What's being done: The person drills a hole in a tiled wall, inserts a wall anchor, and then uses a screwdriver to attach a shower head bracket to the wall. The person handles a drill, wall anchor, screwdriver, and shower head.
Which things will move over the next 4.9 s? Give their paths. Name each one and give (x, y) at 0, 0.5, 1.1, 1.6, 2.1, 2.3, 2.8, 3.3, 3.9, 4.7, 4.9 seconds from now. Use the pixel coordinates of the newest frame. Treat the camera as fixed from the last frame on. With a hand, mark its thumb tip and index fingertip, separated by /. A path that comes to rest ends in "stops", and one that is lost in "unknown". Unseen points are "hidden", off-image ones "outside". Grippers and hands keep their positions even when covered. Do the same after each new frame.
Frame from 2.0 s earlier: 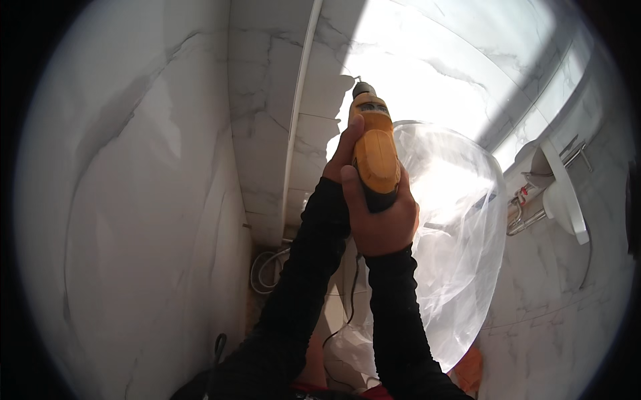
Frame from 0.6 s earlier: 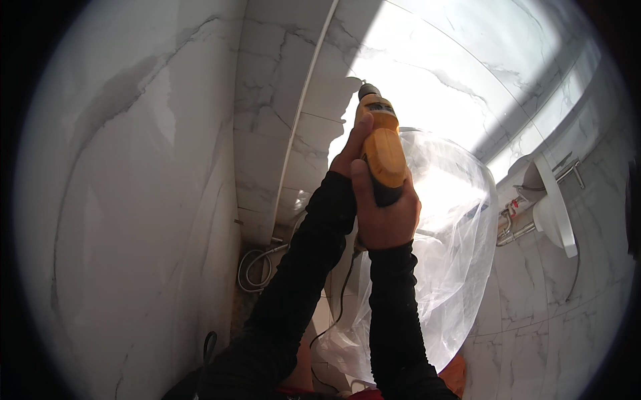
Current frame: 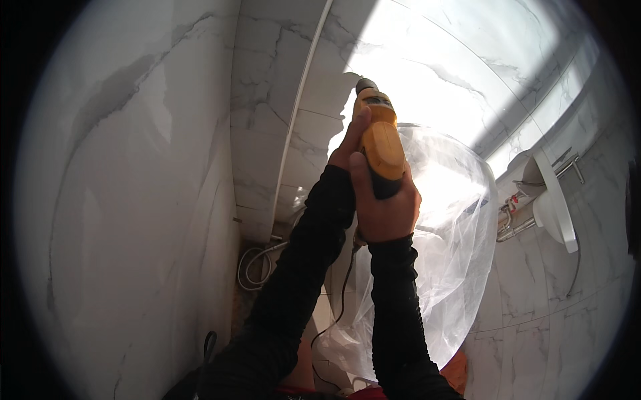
yellow electric drill: (380, 135) (377, 132) (377, 130) (378, 131) (412, 172) (418, 185) (391, 162) (380, 143) (464, 218) outside outside
left hand: (358, 109)/(381, 117) (356, 105)/(380, 115) (353, 100)/(379, 112) (349, 102)/(378, 116) (384, 145)/(403, 162) (394, 159)/(410, 175) (361, 133)/(385, 144) (347, 113)/(374, 123) (447, 205)/(444, 213) (439, 367)/(433, 349) (433, 374)/(436, 361)
right hand: (353, 160)/(386, 148) (351, 160)/(386, 147) (349, 157)/(382, 150) (348, 157)/(383, 149) (380, 219)/(418, 193) (390, 233)/(424, 202) (368, 203)/(401, 179) (353, 173)/(391, 159) (412, 283)/(437, 244) outside outside

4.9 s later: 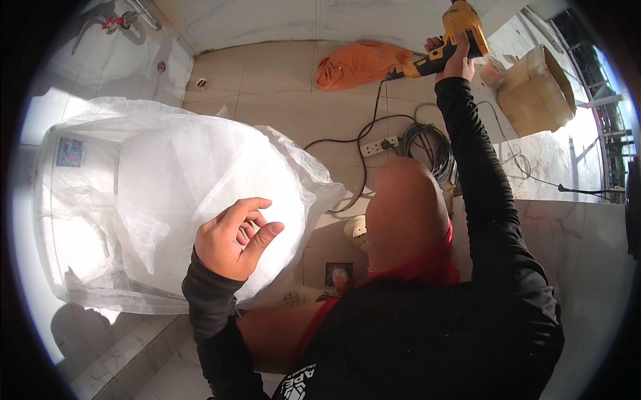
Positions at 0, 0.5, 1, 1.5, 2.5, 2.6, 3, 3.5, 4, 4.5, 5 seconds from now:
yellow electric drill: (462, 35) (416, 85) (393, 82) stops
small clear plastic hardware bag: hidden hidden hidden hidden hidden hidden hidden hidden (142, 304) (67, 290) (84, 248)
left hand: (279, 229)/(262, 206) (289, 229)/(264, 206) (274, 239)/(244, 215) (260, 235)/(237, 214) (251, 295)/(254, 297) (247, 293)/(250, 295) (187, 278)/(190, 280) (190, 271)/(194, 275) (140, 308)/(144, 307) (62, 293)/(62, 291) (68, 247)/(70, 239)
right hand: (458, 36)/(451, 36) (398, 79)/(420, 97) (374, 95)/(387, 87) (459, 179)/(463, 185) (419, 14)/(424, 13) (405, 8)/(409, 7) (246, 130)/(263, 133) (223, 200)/(243, 191) unknown

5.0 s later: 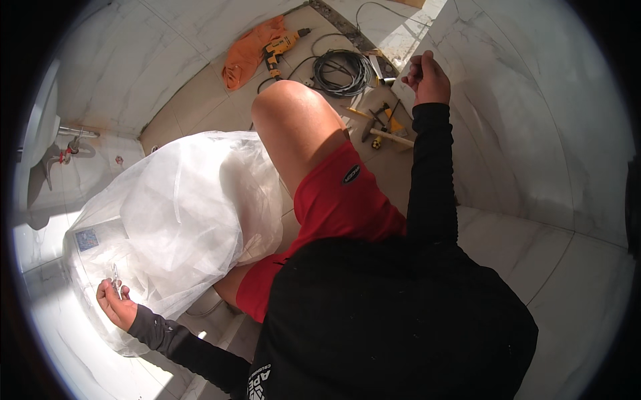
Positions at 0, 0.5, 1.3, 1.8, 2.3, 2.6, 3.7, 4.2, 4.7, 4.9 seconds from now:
small clear plastic hardware bag: (115, 280) (210, 228) (234, 229) (218, 223) (216, 213) (204, 213) (216, 223) hidden hidden hidden
small white wall anchor: hidden hidden hidden hidden hidden hidden hidden (194, 227) (135, 335) (143, 390)
left hand: (103, 283)/(104, 279) (195, 229)/(197, 224) (224, 225)/(227, 221) (197, 215)/(205, 210) (215, 220)/(211, 210) (200, 222)/(198, 221) (200, 236)/(203, 229) (188, 234)/(201, 221) (182, 235)/(189, 234) (188, 226)/(193, 224)
right hand: (417, 48)/(407, 56) (204, 217)/(205, 209) (232, 219)/(232, 211) (230, 223)/(225, 219) (223, 214)/(221, 203) (207, 221)/(203, 213) (227, 188)/(220, 200) (204, 229)/(200, 229) (142, 326)/(133, 330) (142, 381)/(137, 381)

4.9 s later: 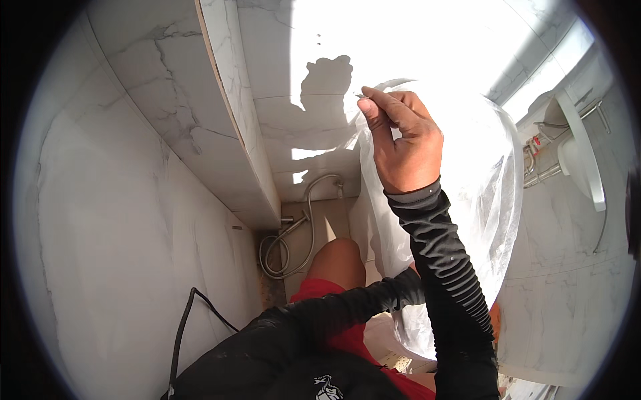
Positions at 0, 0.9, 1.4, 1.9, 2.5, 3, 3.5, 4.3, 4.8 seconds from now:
small white wall anchor: (360, 96) (311, 37) (319, 34) hidden hidden (319, 35) stops
small white wall anchor: hidden hidden hidden hidden (376, 206) (324, 58) (317, 45) hidden hidden
left hand: (438, 290)/(434, 292) (455, 281)/(446, 285) (446, 282)/(434, 286) (382, 195)/(394, 195) (371, 179)/(385, 169) (434, 257)/(436, 249) (431, 254)/(433, 246) (407, 213)/(403, 207) (408, 216)/(405, 204)
right hand: (369, 107)/(371, 93) (318, 44)/(332, 39) (326, 40)/(331, 39) (410, 194)/(411, 185) (379, 213)/(382, 198) (329, 68)/(341, 62) (315, 47)/(322, 41) (504, 352)/(496, 354) outside

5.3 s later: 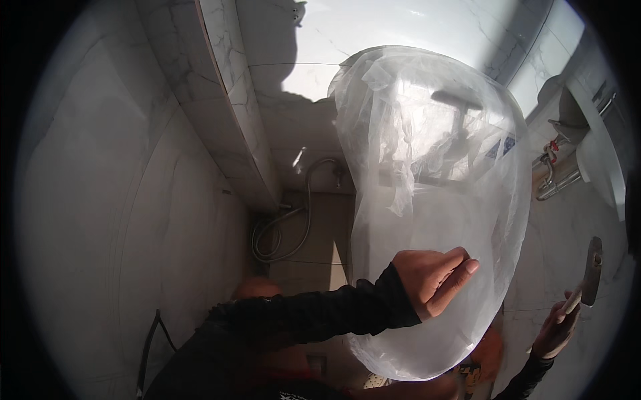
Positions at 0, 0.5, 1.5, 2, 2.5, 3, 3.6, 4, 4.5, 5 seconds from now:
wooden-handled hammer: (579, 294) (362, 17) (350, 11) (346, 25) (400, 49) hidden hidden hidden hidden hidden
yellow and black screwdriver: hidden hidden hidden hidden hidden hidden hidden outside outside (504, 395)
small metal screws: hidden hidden hidden hidden hidden hidden (395, 215) (364, 214) (325, 213) hidden
left hand: (464, 266)/(454, 271) (434, 285)/(423, 286) (433, 278)/(427, 272) (429, 279)/(424, 271) (423, 271)/(423, 262) (371, 212)/(374, 223) (399, 221)/(400, 212) (371, 189)/(363, 188) (323, 205)/(334, 201) (271, 229)/(269, 230)
right hand: (557, 316)/(559, 304) (369, 24)/(401, 24) (359, 18)/(389, 15) (352, 34)/(385, 27) (413, 64)/(448, 54) outside outside outside outside (514, 387)/(511, 382)

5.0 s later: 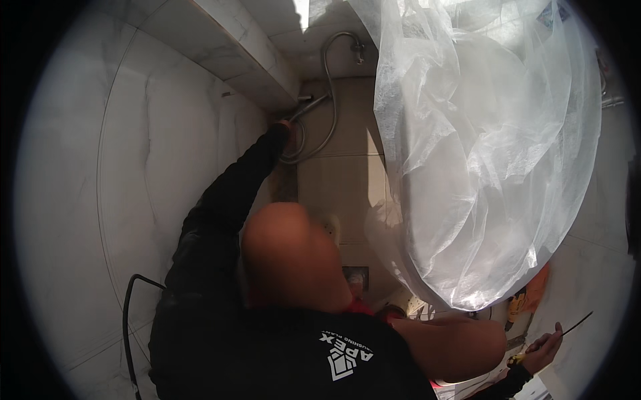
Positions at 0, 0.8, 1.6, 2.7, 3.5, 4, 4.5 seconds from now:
yellow and black screwdriver: (546, 342) (549, 328) (490, 223) (596, 170) (569, 160) (600, 174) hidden
metal spray shower head with hose: (317, 103) (317, 103) (325, 96) hidden (582, 142) (611, 165) hidden
metal shower head bracket: (306, 98) (322, 89) (454, 203) (619, 166) (527, 120) (577, 126) (504, 160)
left hand: (294, 125)/(292, 127) (331, 98)/(319, 95) (328, 98)/(316, 100) unknown
right hand: (558, 336)/(555, 327) (556, 316)/(542, 313) (484, 208)/(455, 194) (586, 163)/(576, 123) (571, 147)/(548, 77) (591, 168)/(568, 84) unknown

